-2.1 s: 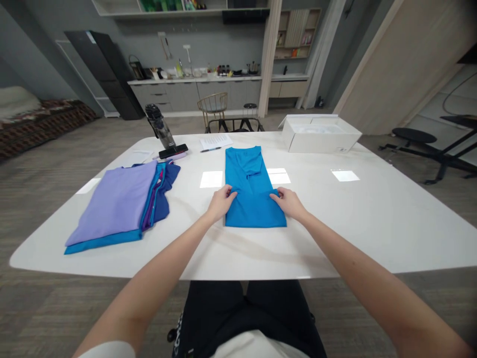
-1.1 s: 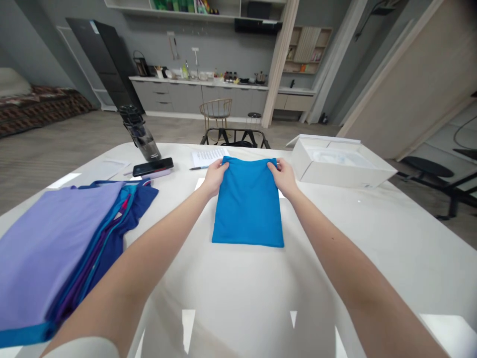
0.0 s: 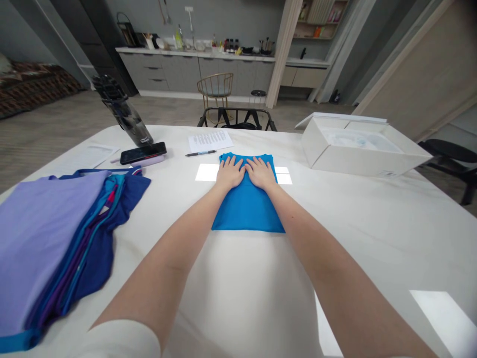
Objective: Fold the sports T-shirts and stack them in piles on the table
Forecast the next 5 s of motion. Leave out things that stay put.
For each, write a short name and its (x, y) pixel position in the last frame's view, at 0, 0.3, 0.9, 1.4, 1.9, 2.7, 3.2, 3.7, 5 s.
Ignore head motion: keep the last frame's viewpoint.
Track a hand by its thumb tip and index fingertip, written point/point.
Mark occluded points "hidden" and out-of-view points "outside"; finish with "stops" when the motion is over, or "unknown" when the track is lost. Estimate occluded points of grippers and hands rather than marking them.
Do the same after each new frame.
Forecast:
bright blue T-shirt: (248, 191) (248, 191) (248, 191) (248, 191) (248, 191) (247, 212) (246, 255) (245, 245) (249, 235)
left hand: (246, 168)/(243, 161) (246, 176)/(240, 164) (247, 191)/(245, 180) (249, 213)/(247, 195) (245, 239)/(242, 216) (230, 267)/(231, 262) (233, 339)/(236, 305) (243, 279)/(240, 246) (248, 242)/(246, 221)
right hand: (246, 165)/(247, 160) (251, 172)/(258, 164) (255, 189)/(259, 181) (253, 209)/(257, 194) (257, 229)/(257, 211) (273, 271)/(268, 256) (262, 349)/(256, 301) (247, 295)/(246, 259) (277, 228)/(286, 229)

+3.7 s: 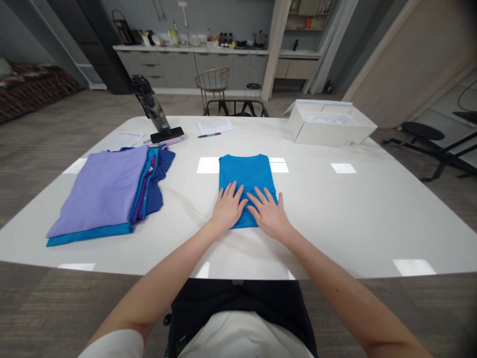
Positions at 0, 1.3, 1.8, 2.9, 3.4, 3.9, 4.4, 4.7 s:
bright blue T-shirt: (247, 187) (249, 186) (249, 186) (356, 191) stops
lavender printed T-shirt: (104, 187) (104, 187) (104, 187) (104, 187) (104, 187) (104, 187) (115, 186) (117, 187)
left hand: (246, 199)/(243, 186) (248, 184)/(247, 174) (244, 191)/(241, 181) (355, 211)/(351, 198) (312, 216)/(312, 208) (207, 196)/(210, 193) (103, 193)/(102, 188) (100, 187)/(106, 185)
right hand: (249, 204)/(248, 191) (267, 177)/(274, 180) (268, 180)/(270, 182) (383, 190)/(385, 192) (321, 188)/(319, 185) (207, 185)/(206, 186) (124, 184)/(126, 181) (121, 183)/(125, 183)

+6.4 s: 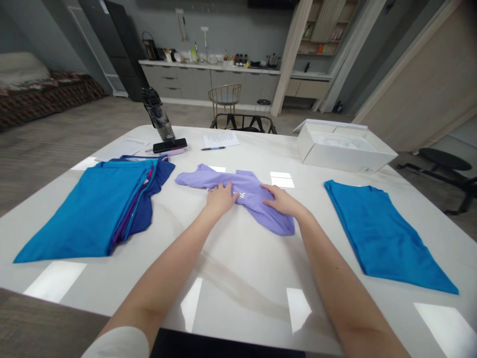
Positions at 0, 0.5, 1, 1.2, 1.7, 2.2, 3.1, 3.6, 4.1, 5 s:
lavender printed T-shirt: (238, 193) (252, 202) (248, 206) (253, 201) (254, 202) (236, 202) (241, 209) (236, 206) (237, 207) (252, 199)
left hand: (238, 194)/(230, 184) (248, 200)/(245, 186) (259, 193)/(255, 182) (267, 188)/(262, 178) (259, 185)/(258, 190) (204, 184)/(202, 180) (240, 162)/(239, 166) (180, 161)/(180, 160) (209, 172)/(210, 169) (208, 174)/(206, 169)
right hand: (264, 201)/(261, 186) (263, 226)/(262, 212) (257, 229)/(259, 226) (263, 219)/(265, 214) (276, 209)/(276, 200) (263, 206)/(263, 203) (269, 192)/(268, 193) (235, 174)/(239, 171) (215, 173)/(220, 172) (311, 183)/(313, 185)

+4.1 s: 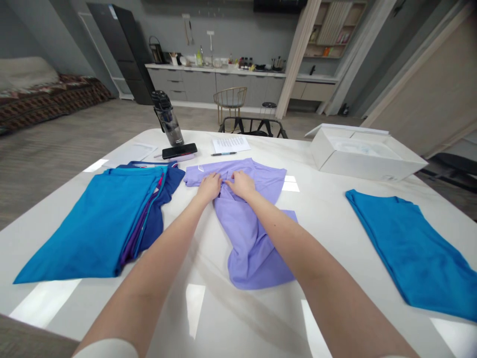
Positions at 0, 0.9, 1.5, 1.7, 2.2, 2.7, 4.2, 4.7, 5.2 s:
lavender printed T-shirt: (250, 217) (266, 208) (267, 207) (269, 207) (270, 207) (267, 205) (257, 232) (264, 244) (265, 252)
left hand: (221, 179)/(222, 176) (221, 182)/(217, 176) (237, 171)/(232, 165) (237, 170)/(232, 164) (244, 173)/(240, 166) (247, 169)/(242, 163) (247, 279)/(244, 245) (239, 287)/(244, 264) (209, 286)/(216, 264)
right hand: (228, 181)/(233, 179) (332, 193)/(333, 195) (284, 173)/(291, 165) (300, 176)/(307, 170) (292, 177)/(292, 173) (271, 172)/(275, 166) (293, 268)/(295, 260) (301, 284)/(299, 265) (307, 282)/(307, 255)

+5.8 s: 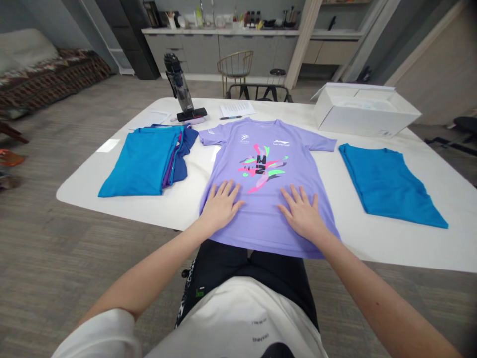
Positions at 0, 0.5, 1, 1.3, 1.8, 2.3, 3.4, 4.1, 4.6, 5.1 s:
left hand: (243, 203)/(240, 186) (248, 223)/(245, 203) (246, 190)/(242, 176) (254, 165)/(250, 153) (253, 154)/(249, 145) (233, 135)/(227, 131) (240, 133)/(236, 131) (235, 134)/(233, 129) (235, 143)/(233, 138) (231, 129)/(225, 128)
right hand: (280, 206)/(281, 189) (295, 222)/(299, 204) (289, 191)/(295, 180) (280, 169)/(284, 159) (277, 155)/(280, 147) (306, 136)/(310, 134) (299, 135)/(301, 137) (310, 145)/(313, 144) (320, 150)/(324, 155) (311, 132)/(312, 132)

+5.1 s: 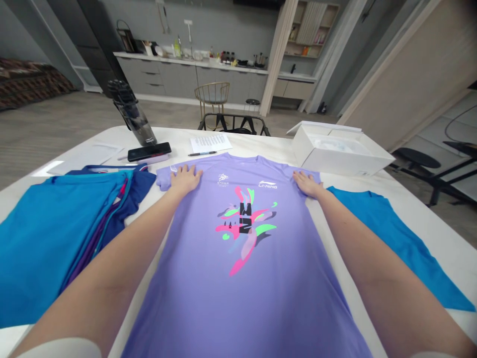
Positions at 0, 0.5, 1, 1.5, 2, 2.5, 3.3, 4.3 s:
lavender printed T-shirt: (246, 235) (247, 229) (246, 230) (247, 237) (247, 245) (249, 258) (249, 263) (247, 244)
left hand: (201, 171)/(195, 167) (210, 175)/(208, 168) (243, 192)/(240, 179) (240, 211)/(235, 197) (233, 252)/(232, 226) (228, 310)/(227, 270) (229, 323)/(228, 277) (211, 171)/(205, 164)
right hand: (294, 174)/(295, 171) (285, 178)/(288, 172) (248, 185)/(252, 175) (256, 209)/(260, 196) (261, 244)/(265, 221) (275, 292)/(276, 259) (293, 309)/(291, 270) (274, 169)/(280, 163)

